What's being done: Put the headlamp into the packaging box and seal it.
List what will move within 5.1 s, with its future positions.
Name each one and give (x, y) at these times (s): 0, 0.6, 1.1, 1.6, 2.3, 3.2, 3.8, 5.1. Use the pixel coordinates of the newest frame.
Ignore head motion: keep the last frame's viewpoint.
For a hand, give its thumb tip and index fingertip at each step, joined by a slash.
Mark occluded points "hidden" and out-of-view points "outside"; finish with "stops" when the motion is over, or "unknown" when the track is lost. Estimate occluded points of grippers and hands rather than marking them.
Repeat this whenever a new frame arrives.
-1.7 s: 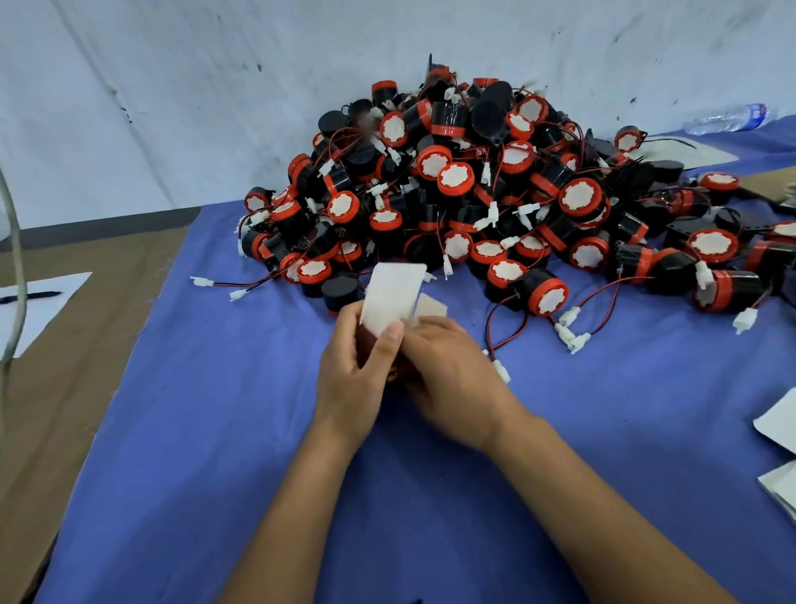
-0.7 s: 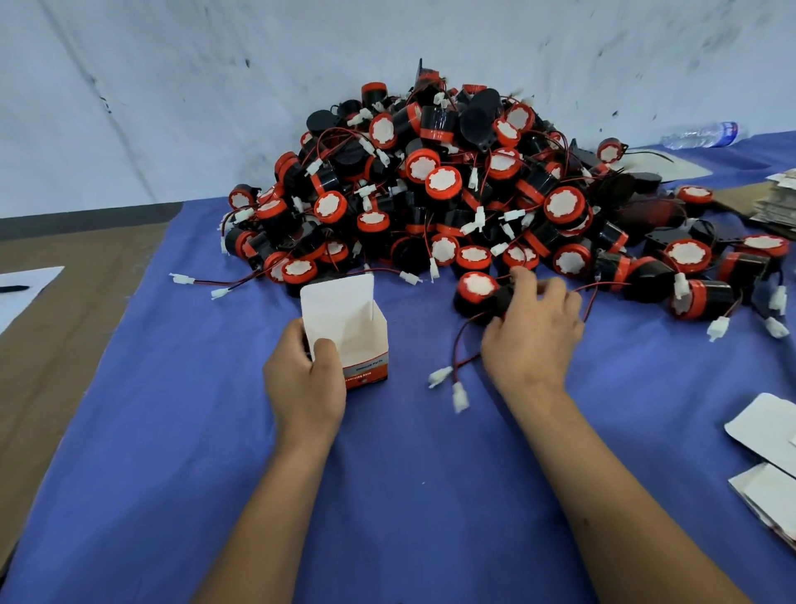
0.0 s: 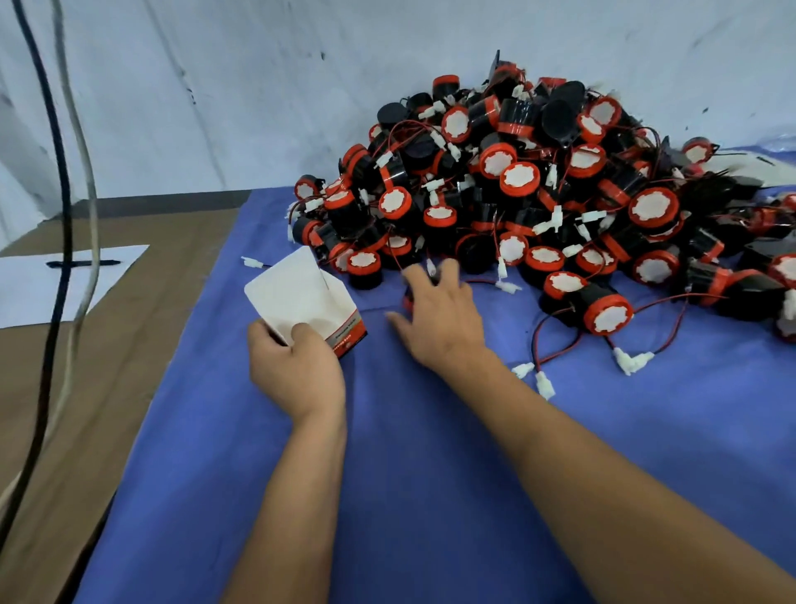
small red and white packaging box: (317, 311) (410, 333) (429, 337) (475, 337) (456, 348) (457, 346) (459, 337) (472, 330)
black and red headlamp: (414, 299) (638, 281) (554, 291) (458, 331) (465, 350) (470, 352) (470, 346) hidden
left hand: (289, 337)/(290, 328) (379, 328)/(388, 326) (404, 327)/(410, 336) (448, 361)/(455, 338) (415, 317)/(433, 349) (452, 331)/(441, 335) (437, 338)/(442, 341) (463, 348)/(455, 360)
right hand: (392, 312)/(410, 280) (599, 272)/(577, 253) (529, 287)/(505, 294) (421, 361)/(443, 298) (478, 355)/(455, 332) (486, 336)/(477, 338) (473, 337)/(485, 353) (441, 343)/(452, 371)

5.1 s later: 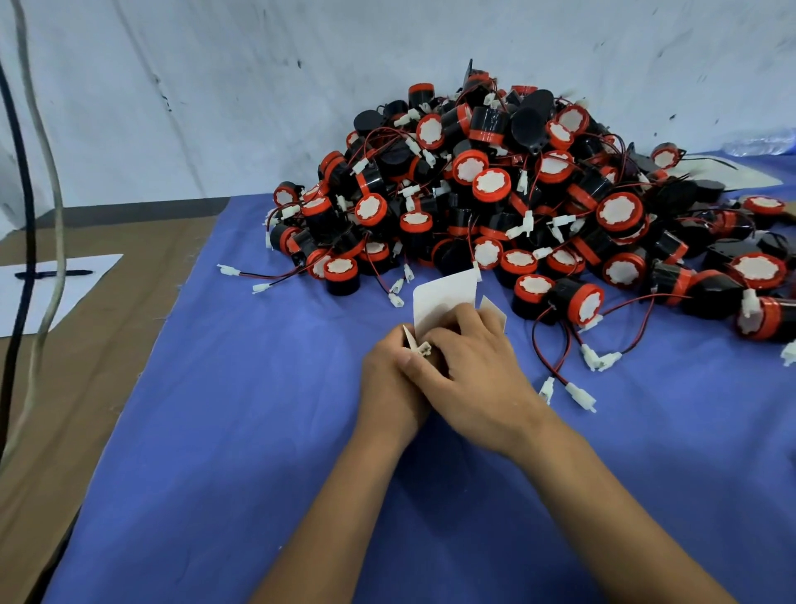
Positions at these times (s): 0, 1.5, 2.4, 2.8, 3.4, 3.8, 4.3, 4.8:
small red and white packaging box: (443, 334) (459, 341) (450, 352) (441, 357) (428, 360) stops
left hand: (434, 352)/(427, 364) (455, 369)/(461, 341) (433, 385)/(437, 338) (403, 345)/(422, 337) (422, 373)/(413, 355) (420, 372)/(417, 350) (419, 389)/(417, 322) (423, 385)/(416, 317)
right hand: (411, 347)/(424, 375) (443, 352)/(439, 353) (488, 295)/(487, 272) (448, 335)/(441, 316) (428, 368)/(433, 351) (426, 372)/(423, 334) (424, 375)/(415, 333) (425, 358)/(416, 332)

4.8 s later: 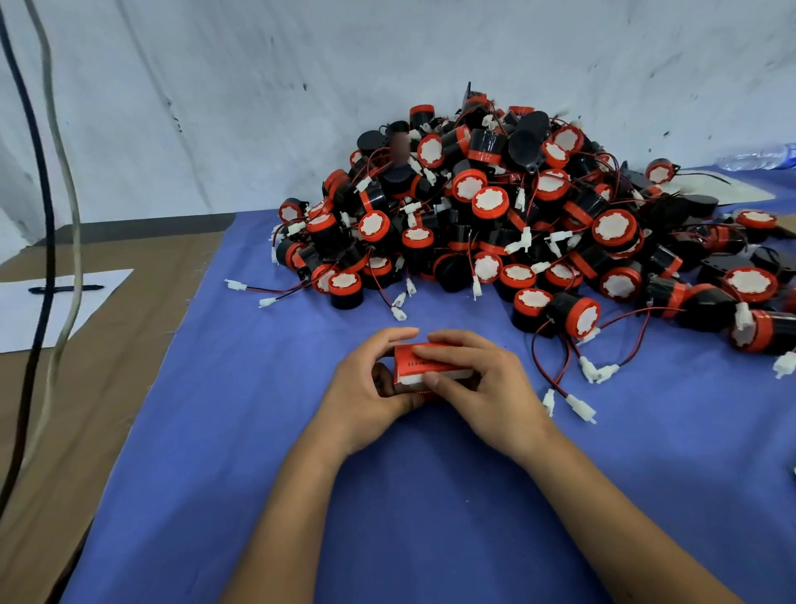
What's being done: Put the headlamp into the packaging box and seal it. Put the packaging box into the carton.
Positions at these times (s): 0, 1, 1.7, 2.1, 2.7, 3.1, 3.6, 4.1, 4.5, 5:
small red and white packaging box: (428, 369) (424, 360) (431, 359) (426, 364) (432, 359) (417, 355) (407, 351) outside hidden hidden
left hand: (425, 397)/(418, 331) (413, 378)/(406, 333) (425, 360)/(413, 341) (423, 365)/(415, 343) (419, 370)/(426, 362) (410, 370)/(413, 355) (385, 385)/(406, 372) outside unknown
right hand: (428, 371)/(418, 345) (456, 355)/(444, 348) (460, 348)/(441, 336) (442, 364)/(436, 343) (449, 377)/(441, 358) (443, 379)/(437, 357) (403, 381)/(414, 330) outside unknown

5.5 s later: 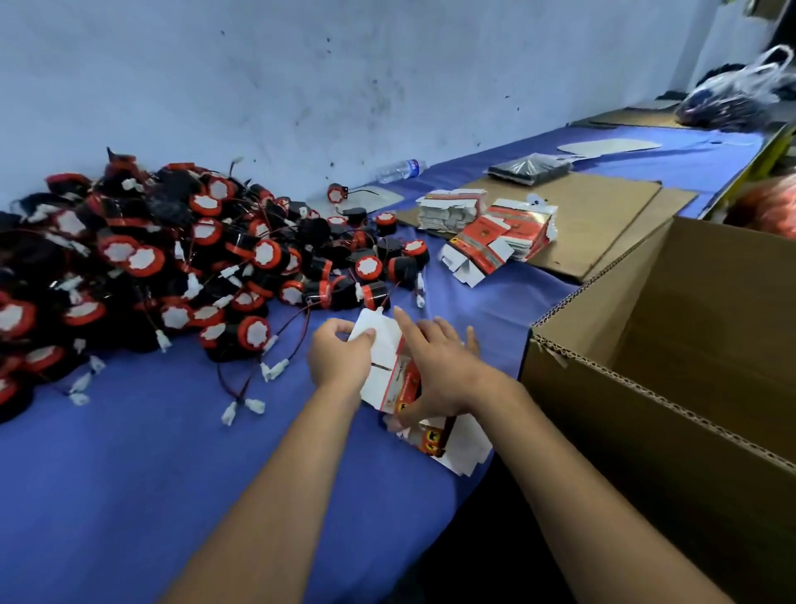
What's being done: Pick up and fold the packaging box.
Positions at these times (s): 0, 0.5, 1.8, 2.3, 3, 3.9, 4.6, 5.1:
small red and white packaging box: (400, 371) (150, 398) (49, 406) (58, 424) (85, 422) (130, 400) (120, 399) (89, 415)
left hand: (367, 327)/(359, 333) (44, 409)/(65, 402) (14, 412)/(60, 399) (46, 423)/(33, 409) outside/(45, 394) (69, 422)/(66, 370) (65, 418)/(64, 374) (4, 413)/(54, 405)
right hand: (389, 429)/(398, 306) (112, 430)/(144, 383) (52, 448)/(55, 425) (29, 447)/(51, 461) (62, 445)/(75, 412) (90, 401)/(93, 407) (84, 413)/(84, 395) (75, 465)/(63, 470)

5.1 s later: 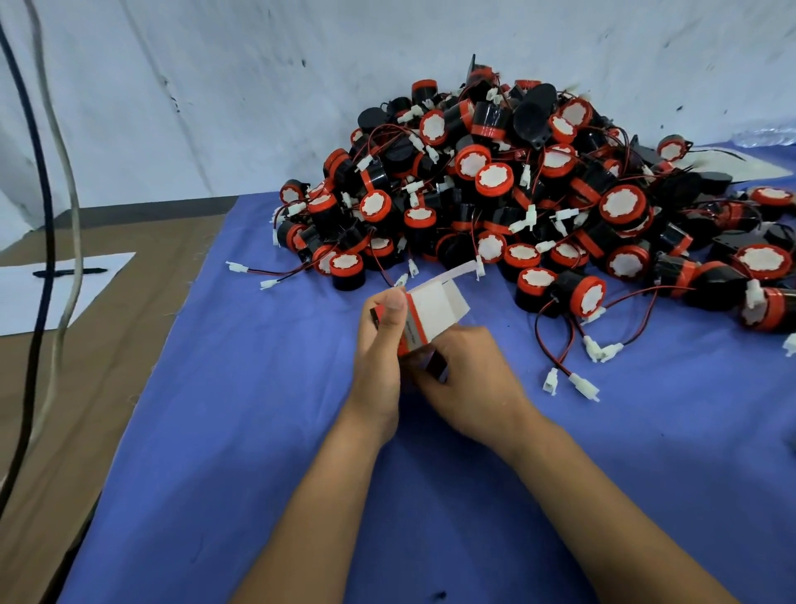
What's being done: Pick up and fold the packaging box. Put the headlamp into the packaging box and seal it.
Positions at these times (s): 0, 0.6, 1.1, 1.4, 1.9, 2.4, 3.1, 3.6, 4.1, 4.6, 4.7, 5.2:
small red and white packaging box: (420, 316) (286, 292) (290, 287) (384, 304) (444, 307) (443, 330) (431, 323) (427, 327) (424, 319) (430, 327) (432, 327) (439, 330)
black and red headlamp: (347, 270) (346, 264) (372, 333) (462, 314) (430, 317) (447, 321) (431, 333) stops
left hand: (402, 293)/(410, 298) (285, 290)/(292, 277) (273, 297)/(279, 300) (364, 300)/(367, 309) (418, 342)/(431, 331) (421, 349)/(440, 332) (423, 320)/(421, 326) (419, 319)/(416, 321) (408, 326)/(405, 352) (407, 322)/(407, 314) (408, 324)/(408, 321) (420, 322)/(420, 322)
right hand: (418, 362)/(411, 363) (348, 299)/(327, 249) (372, 350)/(378, 325) (438, 320)/(482, 314) (409, 339)/(437, 295) (444, 345)/(454, 332) (456, 326)/(447, 331) (437, 311)/(452, 309) (451, 318)/(444, 329) (465, 275)/(496, 296) (447, 317)/(467, 327) (506, 308)/(508, 327)

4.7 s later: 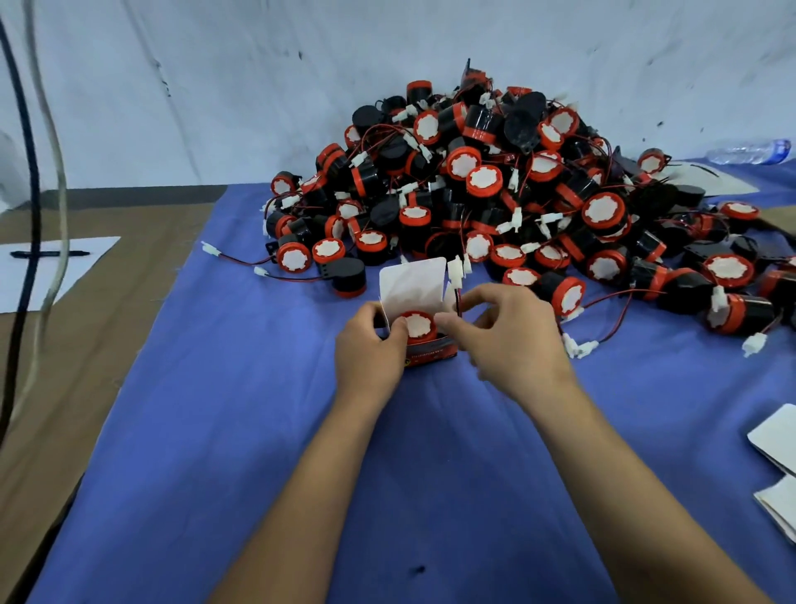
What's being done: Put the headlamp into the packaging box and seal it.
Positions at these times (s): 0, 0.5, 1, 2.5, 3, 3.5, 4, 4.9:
small red and white packaging box: (420, 320) (427, 323) (417, 321) (434, 327) (440, 321) (445, 331) (433, 346) (439, 347)
black and red headlamp: (415, 328) (417, 329) hidden hidden hidden (445, 339) hidden hidden
left hand: (398, 317)/(397, 313) (409, 315)/(409, 315) (420, 328)/(413, 330) (432, 347)/(425, 337) (445, 369)/(437, 322) (434, 367)/(431, 316) (409, 337)/(424, 321) (429, 374)/(426, 314)
right hand: (435, 309)/(454, 320) (492, 303)/(493, 321) (439, 304)/(442, 311) (417, 320)/(416, 327) (430, 331)/(426, 349) (507, 282)/(496, 274) (449, 342)/(439, 323) (443, 332)/(432, 303)

